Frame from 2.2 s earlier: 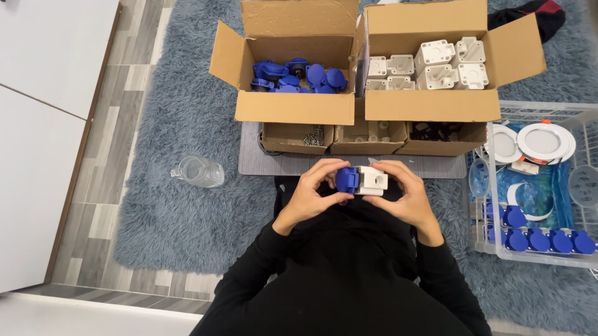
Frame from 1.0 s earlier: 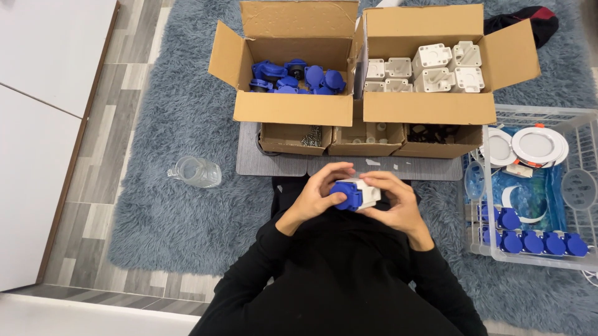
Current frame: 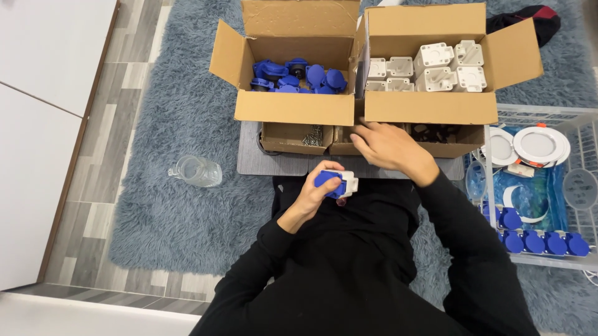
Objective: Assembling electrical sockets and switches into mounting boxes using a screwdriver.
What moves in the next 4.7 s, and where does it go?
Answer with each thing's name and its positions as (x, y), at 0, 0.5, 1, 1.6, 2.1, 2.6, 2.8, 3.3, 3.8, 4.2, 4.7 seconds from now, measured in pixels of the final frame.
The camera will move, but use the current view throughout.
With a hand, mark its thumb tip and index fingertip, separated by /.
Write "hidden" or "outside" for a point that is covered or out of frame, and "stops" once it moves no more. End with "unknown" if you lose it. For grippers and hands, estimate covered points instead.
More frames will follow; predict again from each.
blue socket with flip lid: (329, 183) (329, 183) (331, 188) (325, 180) (325, 179) (328, 180) (328, 180) (340, 189) (354, 209) (352, 209) (343, 181)
white mounting box: (347, 182) (344, 178) (345, 180) (339, 172) (340, 172) (340, 171) (340, 171) (342, 175) (354, 192) (355, 193) (348, 171)
left hand: (339, 178)/(341, 167) (342, 181)/(341, 167) (350, 195)/(343, 168) (337, 178)/(335, 162) (339, 178)/(337, 162) (344, 183)/(340, 163) (346, 183)/(340, 163) (359, 198)/(345, 167) (368, 214)/(359, 185) (367, 219)/(360, 188) (360, 195)/(349, 166)
right hand: (352, 136)/(354, 133) (347, 133)/(362, 146) (354, 136)/(360, 132) (349, 182)/(354, 174) (352, 183)/(352, 175) (356, 182)/(352, 178) (356, 183)/(354, 178) (358, 181)/(355, 177) (368, 176)/(358, 198) (363, 175)/(358, 199) (341, 206)/(340, 200)

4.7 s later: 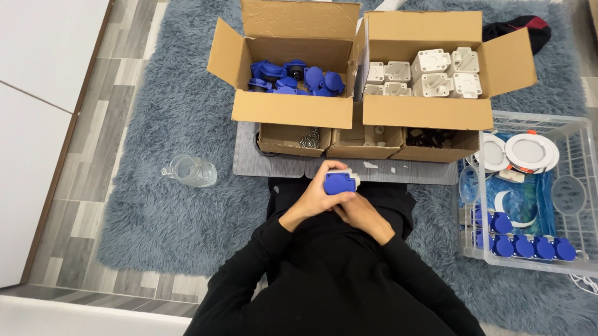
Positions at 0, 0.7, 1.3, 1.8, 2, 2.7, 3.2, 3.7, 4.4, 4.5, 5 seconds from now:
blue socket with flip lid: (339, 184) (345, 170) (347, 172) (346, 171) (349, 172) stops
orange-handled screwdriver: hidden (420, 199) (342, 139) (348, 141) (359, 143) (391, 144) (397, 143) (432, 135) (403, 123) (400, 125) (396, 130)
small metal screw: hidden hidden hidden hidden hidden (305, 139) (308, 144) (343, 172) (361, 154) (359, 156) (359, 161)
left hand: (355, 198)/(344, 169) (353, 185)/(345, 156) (357, 186)/(347, 157) (352, 188)/(340, 159) (336, 169)/(326, 151) (310, 141)/(309, 134) (312, 145)/(311, 140) (353, 183)/(349, 159) (358, 186)/(352, 166) (357, 184)/(352, 166) (357, 185)/(351, 172)
right hand: (336, 208)/(335, 203) (425, 210)/(464, 191) (333, 145)/(347, 134) (341, 147)/(355, 134) (353, 148)/(371, 135) (404, 144)/(427, 136) (408, 145)/(432, 132) (433, 140)/(480, 102) (399, 131)/(425, 96) (395, 135)/(415, 98) (385, 140)/(404, 101)

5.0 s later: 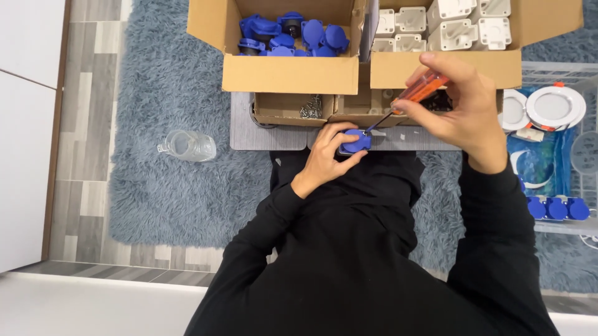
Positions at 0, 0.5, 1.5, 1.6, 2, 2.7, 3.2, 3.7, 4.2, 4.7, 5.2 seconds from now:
orange-handled screwdriver: (411, 95) (405, 100) (409, 107) (404, 111) (404, 100) (400, 95) (402, 109) (397, 101) (396, 102) (400, 106) (395, 114)
right hand: (397, 105)/(423, 56) (394, 105)/(400, 59) (420, 129)/(405, 69) (408, 124)/(401, 78) (370, 96)/(392, 56) (378, 102)/(395, 62) (410, 125)/(393, 67) (362, 104)/(386, 68) (399, 117)/(391, 74) (367, 117)/(385, 74) (396, 127)/(387, 88)

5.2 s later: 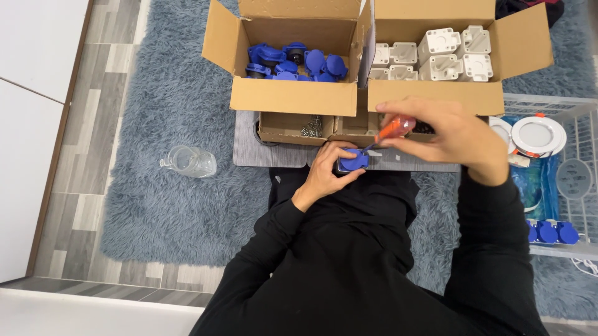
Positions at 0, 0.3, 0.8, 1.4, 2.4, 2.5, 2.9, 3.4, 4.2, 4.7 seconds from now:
orange-handled screwdriver: (391, 131) (393, 128) (391, 128) (419, 126) (360, 127) (357, 127) (359, 128) (390, 138) (409, 136) (437, 137)
small metal screw: hidden hidden hidden hidden hidden hidden hidden (300, 128) (315, 131) (347, 152)
left hand: (361, 172)/(352, 158) (363, 171)/(354, 157) (361, 172)/(351, 158) (361, 171)/(353, 157) (365, 170)/(358, 154) (366, 169)/(359, 154) (353, 167)/(346, 153) (300, 131)/(288, 113) (309, 131)/(316, 122) (340, 159)/(347, 145)
right hand: (391, 143)/(383, 107) (370, 129)/(382, 99) (392, 140)/(387, 104) (421, 128)/(466, 97) (353, 129)/(371, 115) (351, 129)/(368, 115) (353, 130)/(372, 115) (409, 141)/(433, 130) (434, 137)/(458, 123) (454, 130)/(507, 108)

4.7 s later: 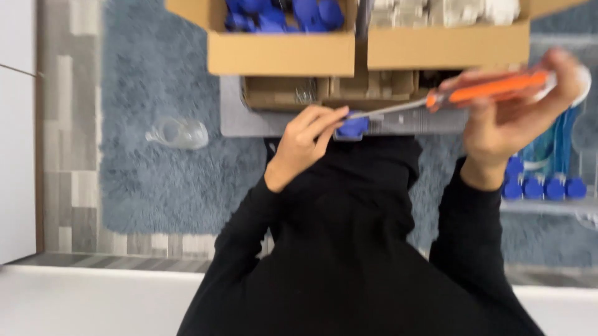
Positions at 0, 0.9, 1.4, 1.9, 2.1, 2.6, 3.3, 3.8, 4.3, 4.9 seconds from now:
orange-handled screwdriver: (453, 95) (414, 113) (407, 116) (404, 126) (401, 132) (407, 120) (399, 109) (395, 122) (398, 113) (393, 112)
small metal screw: (346, 118) (356, 132) (358, 136) (358, 143) (356, 142) hidden hidden hidden hidden hidden
left hand: (339, 124)/(346, 108) (360, 137)/(357, 123) stops
right hand: (475, 86)/(548, 55) (420, 119)/(453, 81) (403, 128)/(434, 83) (393, 139)/(405, 91) (401, 144)/(404, 105) (375, 117)/(420, 80) (383, 116)/(407, 76) (411, 137)/(388, 89) (363, 107)/(386, 69) (404, 117)/(390, 84)

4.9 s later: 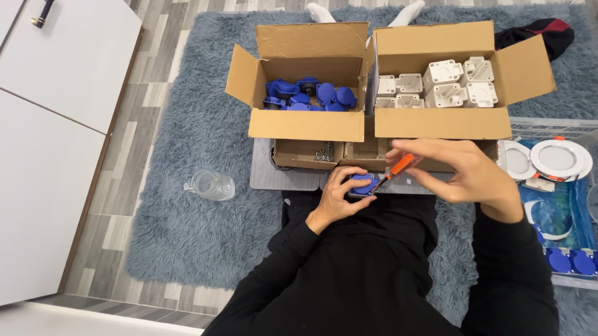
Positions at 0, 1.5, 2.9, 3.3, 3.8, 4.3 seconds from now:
orange-handled screwdriver: (398, 167) (400, 168) (393, 174) (428, 166) (369, 157) (361, 159)
right hand: (408, 172)/(394, 145) (384, 173)/(389, 142) (395, 189)/(389, 152) (435, 172)/(470, 142) (367, 161)/(385, 153) (356, 162)/(371, 153)

